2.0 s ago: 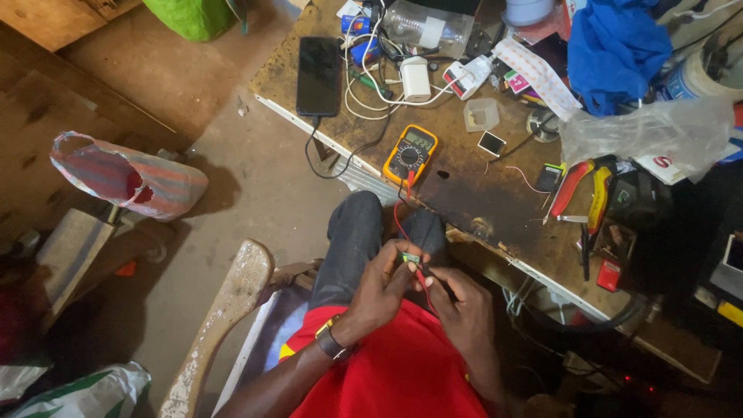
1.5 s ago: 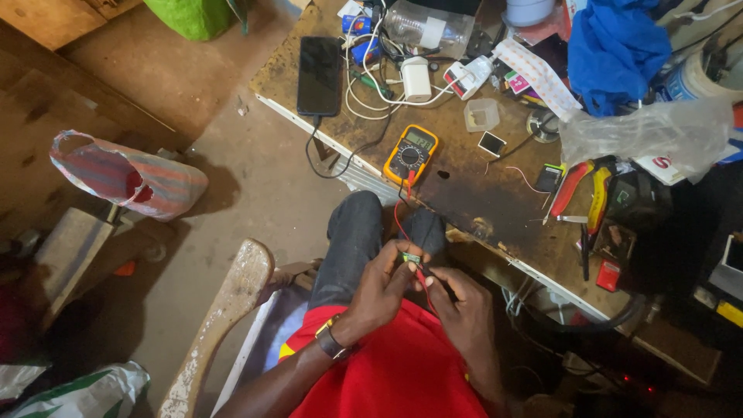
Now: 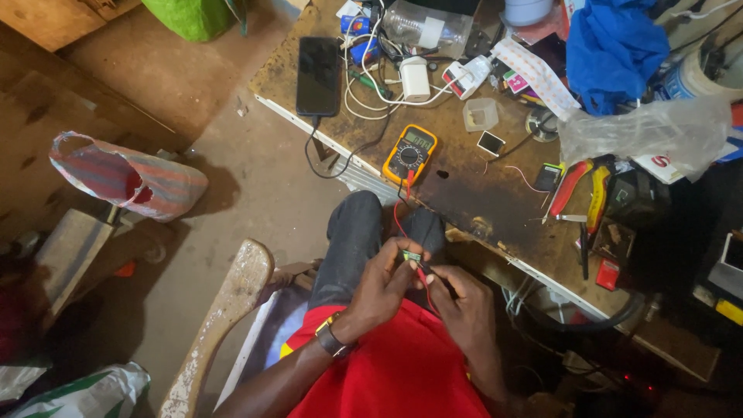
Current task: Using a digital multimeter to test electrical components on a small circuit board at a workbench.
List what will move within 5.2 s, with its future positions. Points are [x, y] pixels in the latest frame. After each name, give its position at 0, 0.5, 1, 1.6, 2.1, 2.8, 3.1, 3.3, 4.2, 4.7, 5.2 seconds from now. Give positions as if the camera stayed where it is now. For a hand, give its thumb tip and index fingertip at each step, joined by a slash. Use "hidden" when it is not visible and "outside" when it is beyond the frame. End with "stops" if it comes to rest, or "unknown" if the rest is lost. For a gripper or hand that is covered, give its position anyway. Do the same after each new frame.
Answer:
red multimeter probe: [423, 278] [421, 274] [427, 274] [428, 276] [423, 278] hidden hidden hidden hidden hidden [418, 297]
left hand: [415, 258]/[426, 256] [413, 256]/[422, 252] [412, 257]/[423, 249] [412, 260]/[418, 253] [415, 270]/[415, 259] [422, 266]/[414, 253] [423, 269]/[414, 251] [423, 270]/[415, 252] [426, 270]/[425, 253] [423, 270]/[426, 257] [420, 267]/[425, 260]

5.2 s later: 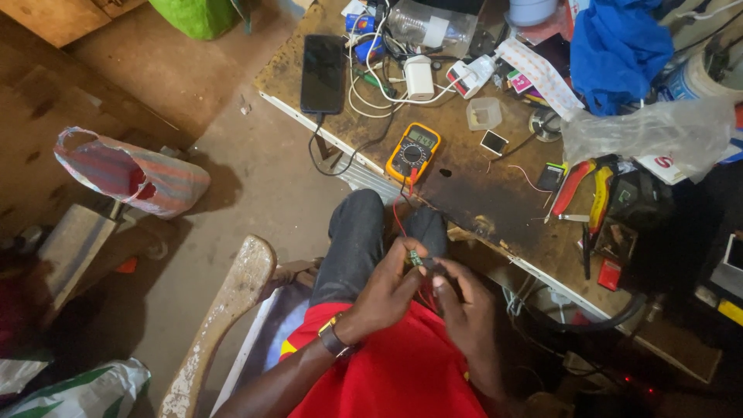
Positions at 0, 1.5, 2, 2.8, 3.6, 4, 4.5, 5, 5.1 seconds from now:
left hand: [423, 265]/[428, 258] [419, 275]/[428, 270] [414, 279]/[425, 276] [414, 280]/[427, 278] [413, 279]/[426, 275] [414, 277]/[426, 273] [413, 276]/[426, 271] [411, 270]/[421, 267] [410, 268]/[419, 266]
right hand: [437, 283]/[435, 263] [431, 289]/[428, 271] [429, 292]/[426, 274] [429, 290]/[426, 276] [431, 288]/[428, 275] [433, 286]/[428, 272] [431, 286]/[427, 271] [427, 280]/[421, 267] [424, 280]/[418, 266]

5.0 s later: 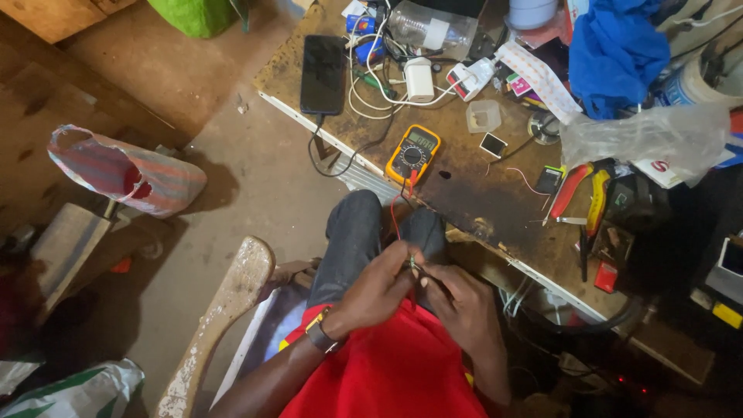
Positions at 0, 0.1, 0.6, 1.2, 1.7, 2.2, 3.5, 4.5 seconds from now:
small green circuit board: [412, 264] [411, 262] [401, 255] stops
left hand: [412, 272]/[423, 269] [411, 270]/[421, 268] [403, 264]/[412, 262] [404, 265]/[412, 264] [402, 261]/[411, 257] stops
right hand: [428, 282]/[422, 269] [425, 282]/[419, 268] [417, 277]/[411, 263] [416, 278]/[412, 264] [415, 271]/[410, 257] stops

